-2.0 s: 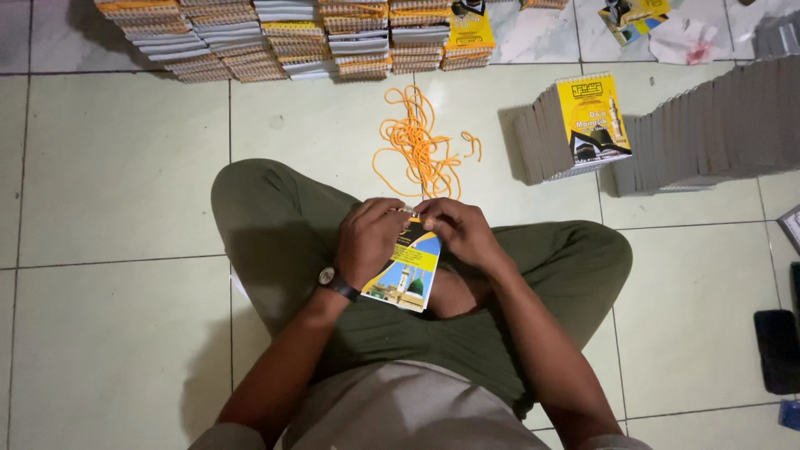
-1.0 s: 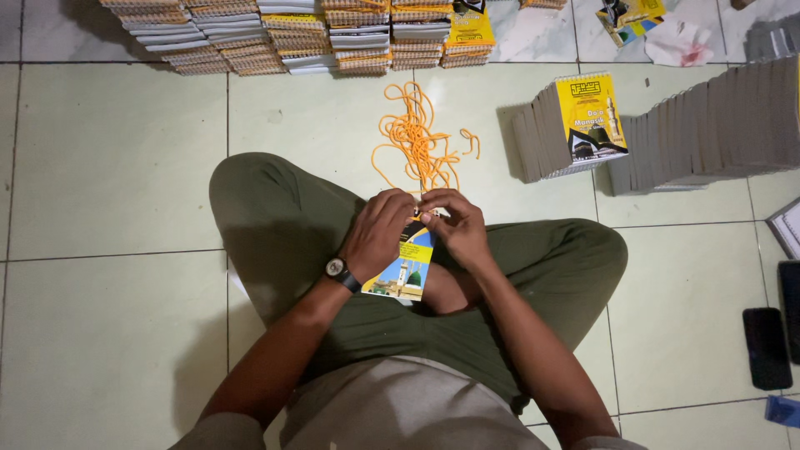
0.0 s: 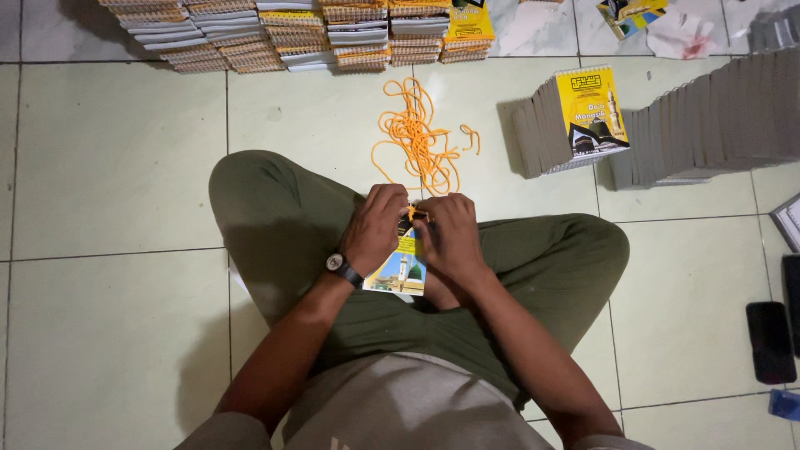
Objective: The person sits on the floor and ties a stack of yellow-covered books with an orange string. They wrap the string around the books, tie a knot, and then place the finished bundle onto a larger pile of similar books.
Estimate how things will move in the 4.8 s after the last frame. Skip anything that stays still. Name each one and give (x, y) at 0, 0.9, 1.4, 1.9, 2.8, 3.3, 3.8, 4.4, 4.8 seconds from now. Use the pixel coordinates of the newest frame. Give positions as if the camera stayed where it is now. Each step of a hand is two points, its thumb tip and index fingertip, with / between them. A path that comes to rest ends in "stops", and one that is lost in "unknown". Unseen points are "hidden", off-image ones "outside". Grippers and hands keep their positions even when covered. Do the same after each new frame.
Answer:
yellow spiral booklet tied with orange string: (399, 252) (399, 255) (399, 255) (399, 256) (437, 195) (455, 130) (461, 123) outside (478, 2)
left hand: (405, 214)/(407, 218) (406, 214)/(406, 220) (412, 220)/(411, 221) (410, 221)/(409, 222) (438, 192)/(438, 188) (465, 135)/(449, 129) (435, 134)/(438, 117) (438, 137)/(431, 128) (443, 141)/(433, 128)
right hand: (417, 228)/(418, 213) (416, 222)/(412, 229) (422, 213)/(425, 215) (410, 230)/(417, 222) (463, 177)/(462, 161) (434, 186)/(458, 148) (510, 120)/(519, 87) (512, 25)/(509, 8) (481, 21)/(493, 15)

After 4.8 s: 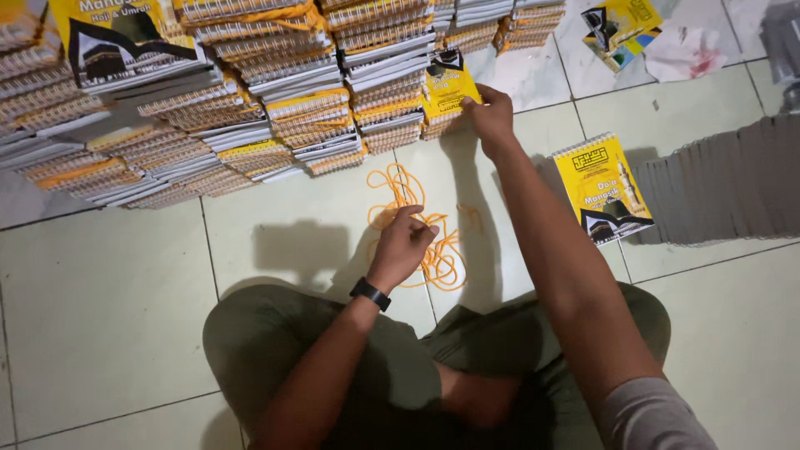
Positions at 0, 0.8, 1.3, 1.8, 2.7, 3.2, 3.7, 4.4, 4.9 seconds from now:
yellow spiral booklet tied with orange string: (449, 82) (452, 100) stops
yellow spiral booklet: (602, 190) (598, 193) (495, 246) (379, 221) (406, 280) (382, 256) (392, 277) (398, 288) (420, 305)
orange string: hidden hidden hidden (439, 260) (444, 271) (461, 253) (463, 260) (467, 248) (479, 250)
left hand: (438, 234)/(425, 217) (423, 239)/(422, 230) (450, 271)/(457, 244) (357, 233)/(350, 212) (410, 248)/(415, 229) (366, 234)/(377, 225) (380, 243)/(392, 245) (396, 256)/(402, 253) (425, 270)/(436, 266)
right hand: (457, 98)/(468, 85) (566, 252)/(567, 213) (530, 256)/(543, 231) (454, 273)/(450, 259) (444, 277)/(443, 273) (517, 247)/(515, 239) (496, 263)/(499, 239) (503, 253)/(497, 255) (452, 281)/(446, 277)

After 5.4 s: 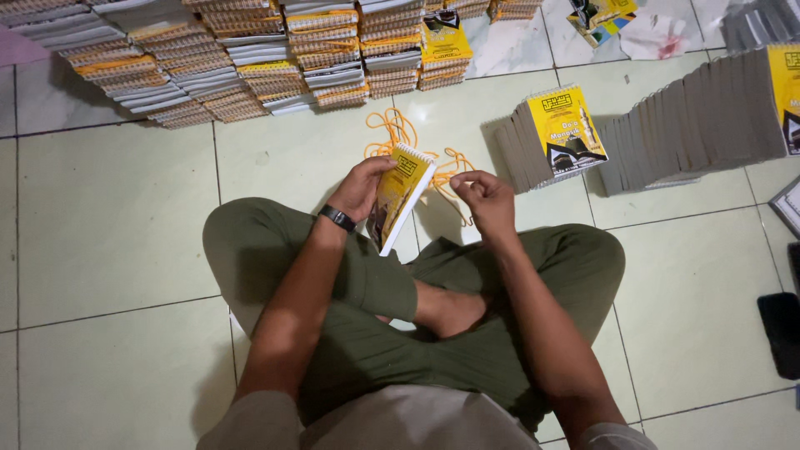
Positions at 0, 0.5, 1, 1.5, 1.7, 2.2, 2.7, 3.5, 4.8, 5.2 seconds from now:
orange string: (452, 177) (459, 178) (456, 173) (457, 172) (456, 172) (456, 171) (455, 166) (454, 166) (445, 164) (428, 168)
left hand: (399, 170)/(409, 166) (412, 173)/(419, 172) (415, 174)/(419, 178) (413, 169)/(419, 170) (411, 171)/(421, 171) (416, 173)/(421, 166) (415, 175)/(422, 170) (416, 176)/(425, 173) (417, 158)/(428, 165) (307, 122)/(325, 116)
right hand: (452, 191)/(456, 186) (483, 179)/(485, 175) (460, 186)/(463, 181) (476, 184)/(475, 180) (475, 185)/(469, 186) (476, 182)/(468, 186) (465, 186)/(459, 172) (433, 204)/(461, 156) (443, 198)/(448, 166) (481, 205)/(461, 179)

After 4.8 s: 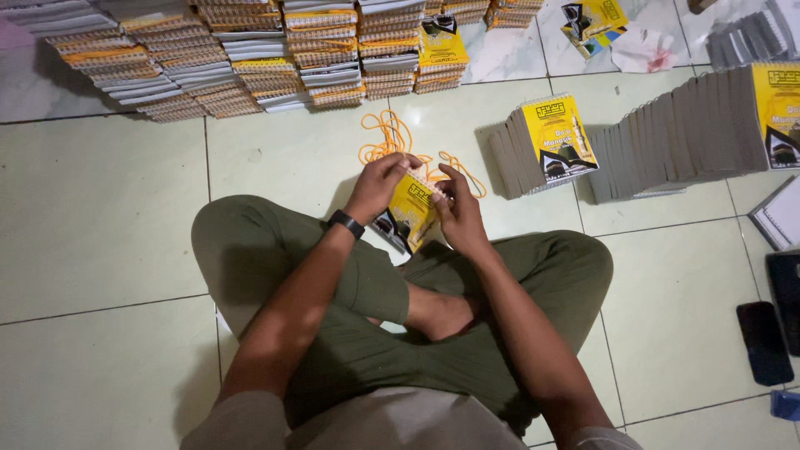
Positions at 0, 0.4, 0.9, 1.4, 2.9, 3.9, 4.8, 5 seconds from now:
orange string: (440, 170) (423, 173) (434, 171) (426, 177) (423, 187) (425, 185) (429, 197) (428, 200)
left hand: (413, 162)/(423, 170) (303, 122)/(321, 118) (364, 142)/(379, 143) (432, 183)/(442, 178) (378, 144)/(390, 142) (373, 144)/(385, 142) (430, 210)/(436, 217) (429, 216)/(431, 222)
right hand: (437, 204)/(443, 171) (474, 211)/(456, 185) (505, 165)/(509, 154) (432, 194)/(441, 177) (463, 247)/(479, 238) (464, 233)/(481, 234) (433, 212)/(431, 195) (429, 218)/(429, 205)

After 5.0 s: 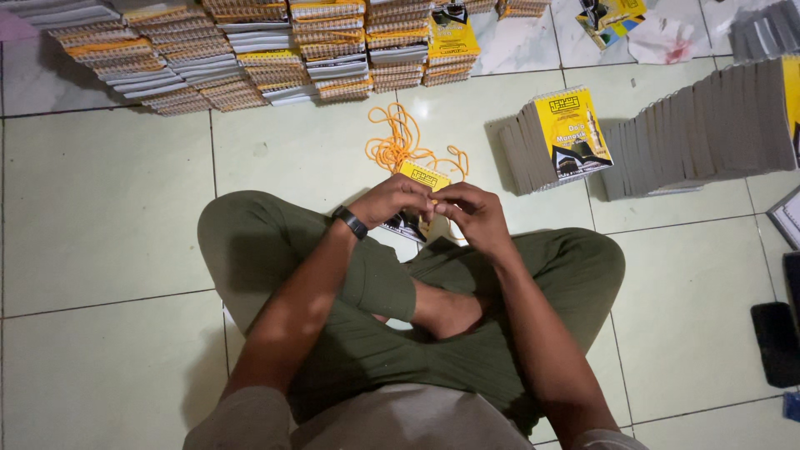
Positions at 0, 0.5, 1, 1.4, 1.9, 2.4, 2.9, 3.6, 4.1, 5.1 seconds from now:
left hand: (435, 213)/(437, 220) (444, 200)/(446, 192) (440, 198)/(440, 204) (438, 208)/(437, 210) (442, 192)/(451, 186) (438, 195)/(447, 189) (438, 192)/(438, 179) (437, 195)/(432, 197) stops
right hand: (436, 215)/(436, 201) (459, 188)/(460, 190) (442, 204)/(442, 205) (439, 197)/(438, 201) (452, 190)/(451, 189) (447, 192)/(448, 192) (441, 196)/(440, 191) (443, 197)/(440, 198) (437, 198)/(439, 195) (438, 196)/(444, 189)

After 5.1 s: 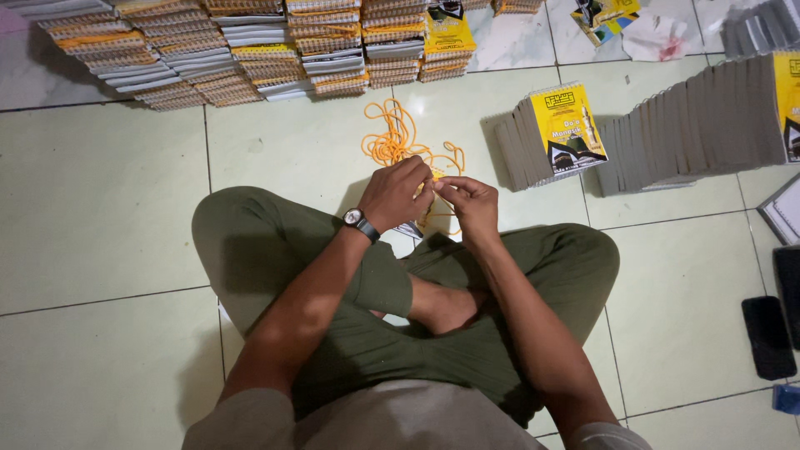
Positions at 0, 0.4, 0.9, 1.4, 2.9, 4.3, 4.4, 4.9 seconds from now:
orange string: (435, 185) (432, 184) (435, 186) (434, 187) (438, 184) (441, 187) (442, 183) (465, 188)
left hand: (430, 192)/(427, 192) (427, 186)/(420, 189) (430, 188)/(422, 191) (430, 183)/(427, 189) (433, 184)/(431, 189) (439, 198)/(433, 201) (436, 200)/(429, 201) (433, 195)/(407, 173)
right hand: (436, 192)/(441, 186) (433, 192)/(437, 190) (437, 190)/(445, 189) (437, 197)/(440, 198) (445, 193)/(443, 195) (444, 182)/(446, 198) (450, 183)/(447, 198) (501, 196)/(475, 207)

